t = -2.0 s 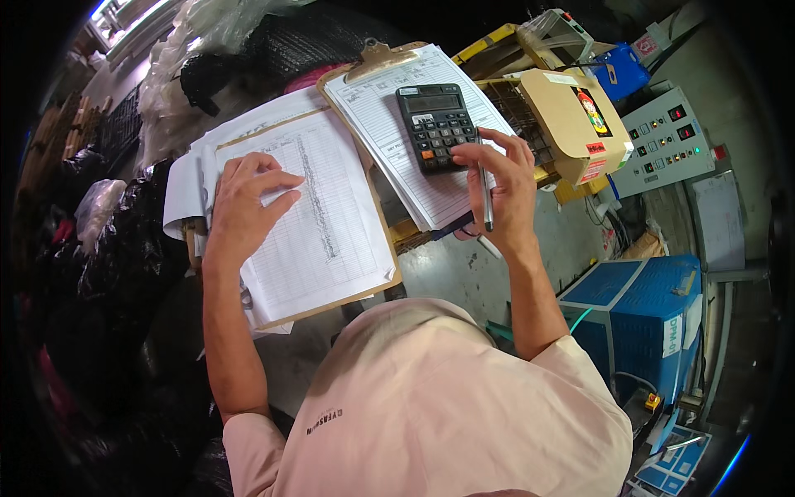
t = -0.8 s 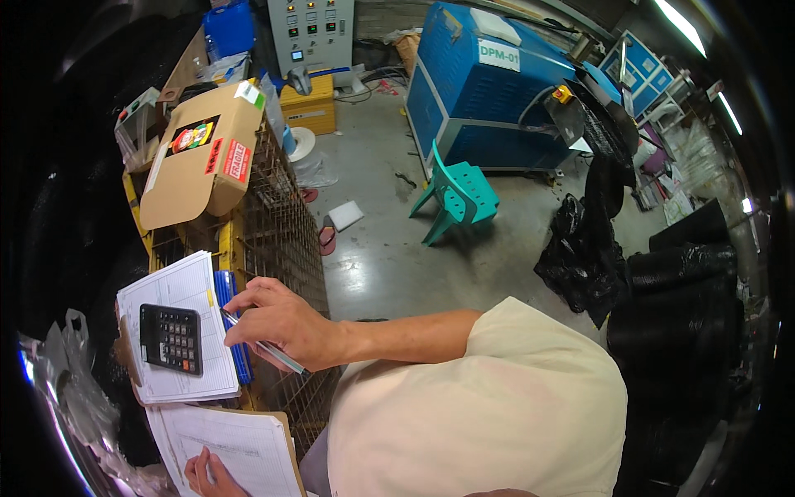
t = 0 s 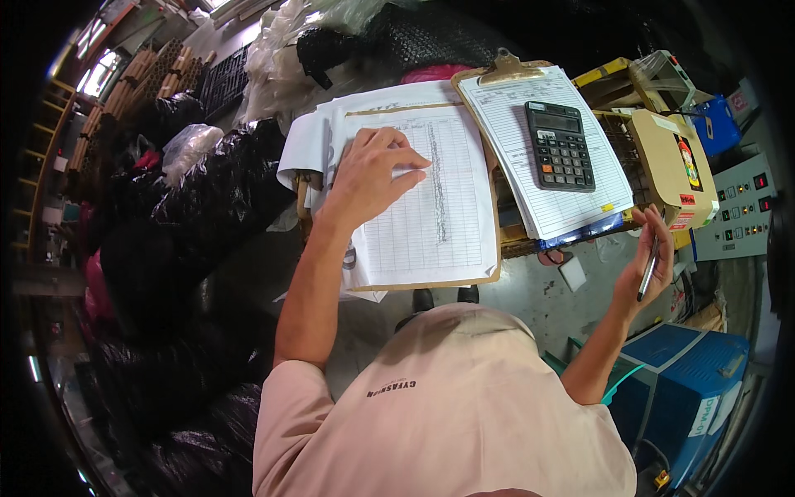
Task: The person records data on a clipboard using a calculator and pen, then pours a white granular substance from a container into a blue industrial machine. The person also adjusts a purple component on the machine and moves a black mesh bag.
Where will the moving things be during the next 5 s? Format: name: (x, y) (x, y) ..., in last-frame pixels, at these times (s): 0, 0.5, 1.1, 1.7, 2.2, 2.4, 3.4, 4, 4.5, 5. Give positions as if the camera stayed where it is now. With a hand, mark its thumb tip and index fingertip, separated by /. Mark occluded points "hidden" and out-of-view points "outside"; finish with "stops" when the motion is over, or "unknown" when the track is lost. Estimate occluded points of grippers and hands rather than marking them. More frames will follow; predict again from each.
slim pen with black tip: (648, 265) (635, 231) (617, 216) (596, 183) (574, 221) (583, 206) (618, 212) (602, 206) (593, 199) (583, 196)
right hand: (651, 229)/(649, 211) (629, 204)/(627, 189) (609, 191)/(604, 175) (589, 170)/(581, 148) (566, 200)/(556, 175) (577, 188)/(566, 164) (615, 185)/(610, 171) (599, 189)/(590, 169) (588, 183)/(575, 162) (576, 178)/(566, 156)

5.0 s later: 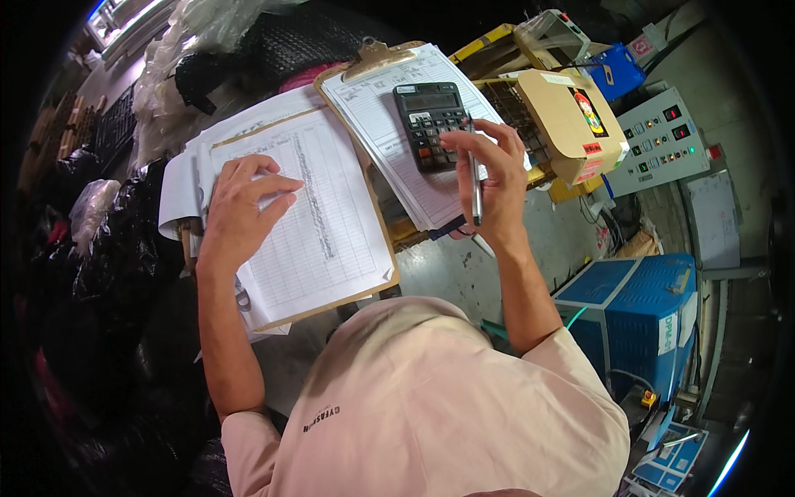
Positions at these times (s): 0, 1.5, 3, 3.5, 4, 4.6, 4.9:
slim pen with black tip: (475, 173) (514, 182) (463, 161) (515, 175) stops
right hand: (463, 155)/(448, 135) (503, 159)/(497, 144) (460, 146)/(442, 126) (507, 151)/(498, 139) stops

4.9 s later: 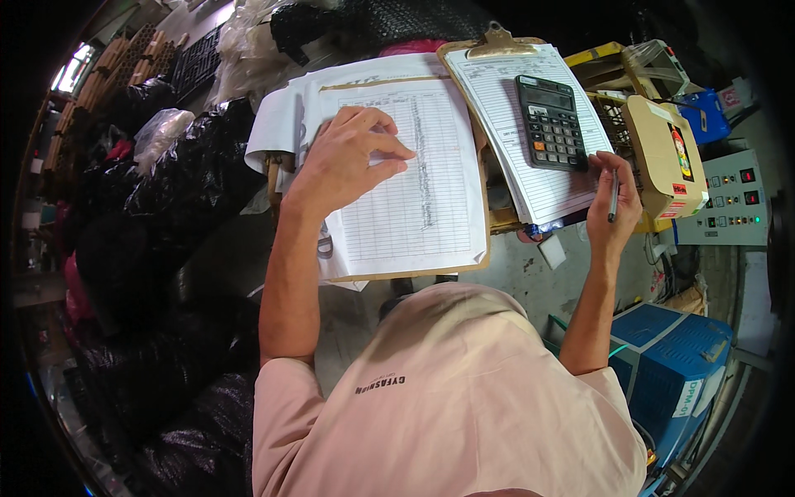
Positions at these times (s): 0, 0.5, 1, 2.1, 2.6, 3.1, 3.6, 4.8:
slim pen with black tip: (614, 194) (606, 190) (567, 159) (603, 191) (578, 168) (616, 189) (615, 191) (574, 196)
right hand: (608, 168)/(602, 155) (598, 174)/(593, 155) (563, 145)/(551, 123) (597, 168)/(587, 145) (579, 153)/(565, 133) (612, 164)/(606, 152) (612, 165)/(605, 154) (569, 176)/(562, 158)

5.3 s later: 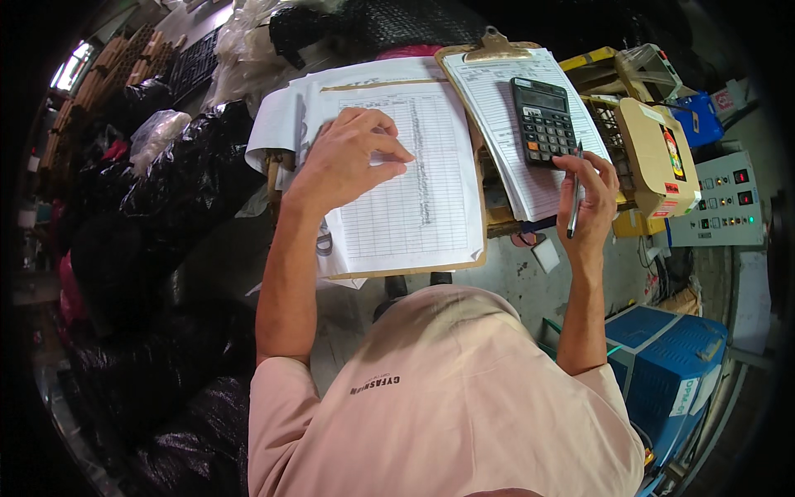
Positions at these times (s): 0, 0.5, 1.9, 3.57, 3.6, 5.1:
slim pen with black tip: (575, 193) (556, 164) (603, 191) (572, 171) (573, 168) (597, 193)
right hand: (572, 181)/(561, 163) (550, 149)/(542, 132) (600, 165)/(594, 156) (568, 158)/(558, 143) (569, 154)/(559, 139) (592, 168)/(590, 157)

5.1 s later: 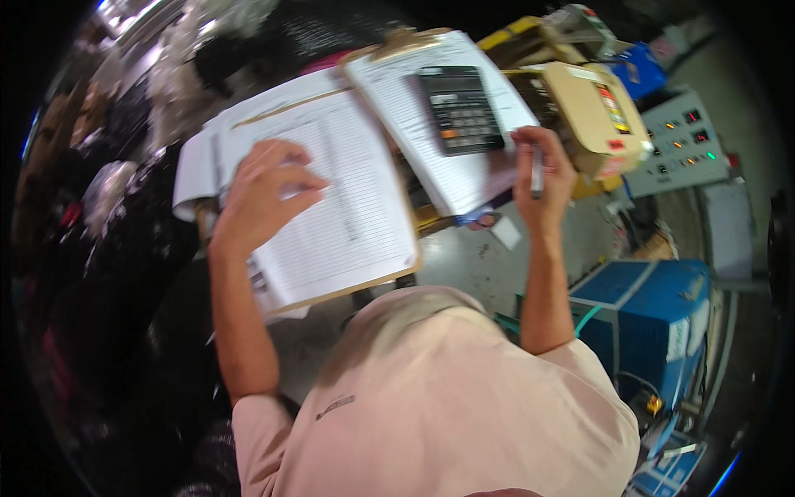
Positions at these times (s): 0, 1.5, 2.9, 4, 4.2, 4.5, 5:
slim pen with black tip: (537, 169) (513, 151) (421, 181) (395, 165) (396, 165) (387, 122) hidden
left hand: (310, 196)/(316, 185) (312, 197)/(316, 185) (317, 199)/(325, 185) (320, 197)/(323, 183) (320, 196)/(322, 183) (304, 176)/(304, 162) (333, 414)/(343, 386)
right hand: (527, 144)/(523, 133) (506, 138)/(489, 123) (375, 166)/(368, 164) (354, 155)/(373, 168) (354, 154)/(373, 168) (339, 118)/(361, 134) (427, 208)/(442, 189)

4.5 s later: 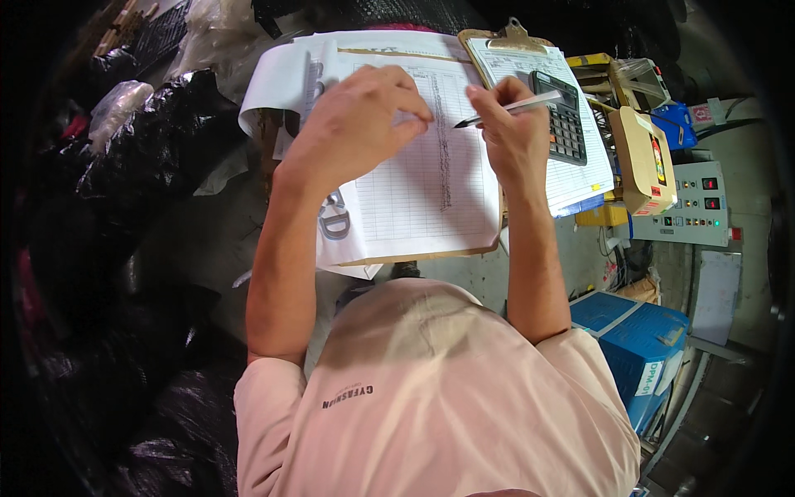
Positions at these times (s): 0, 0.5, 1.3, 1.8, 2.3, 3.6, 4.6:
white foam pad: hidden hidden (667, 378) (667, 378) (667, 378) (667, 378) (615, 475)
black mesh-textured plastic sheet: hidden hidden (547, 476) (547, 476) (547, 476) (570, 443) (571, 457)
left hand: (415, 129)/(417, 115) (432, 388)/(464, 356) (559, 417)/(559, 411) (545, 453)/(537, 450) (542, 479)/(541, 471) (572, 439)/(574, 431) (582, 440)/(586, 437)
right hand: (465, 87)/(477, 110) (541, 200)/(544, 187) (527, 441)/(519, 444) (497, 442)/(487, 444) (501, 472)/(499, 476) (639, 414)/(652, 407) (597, 487)/(602, 486)

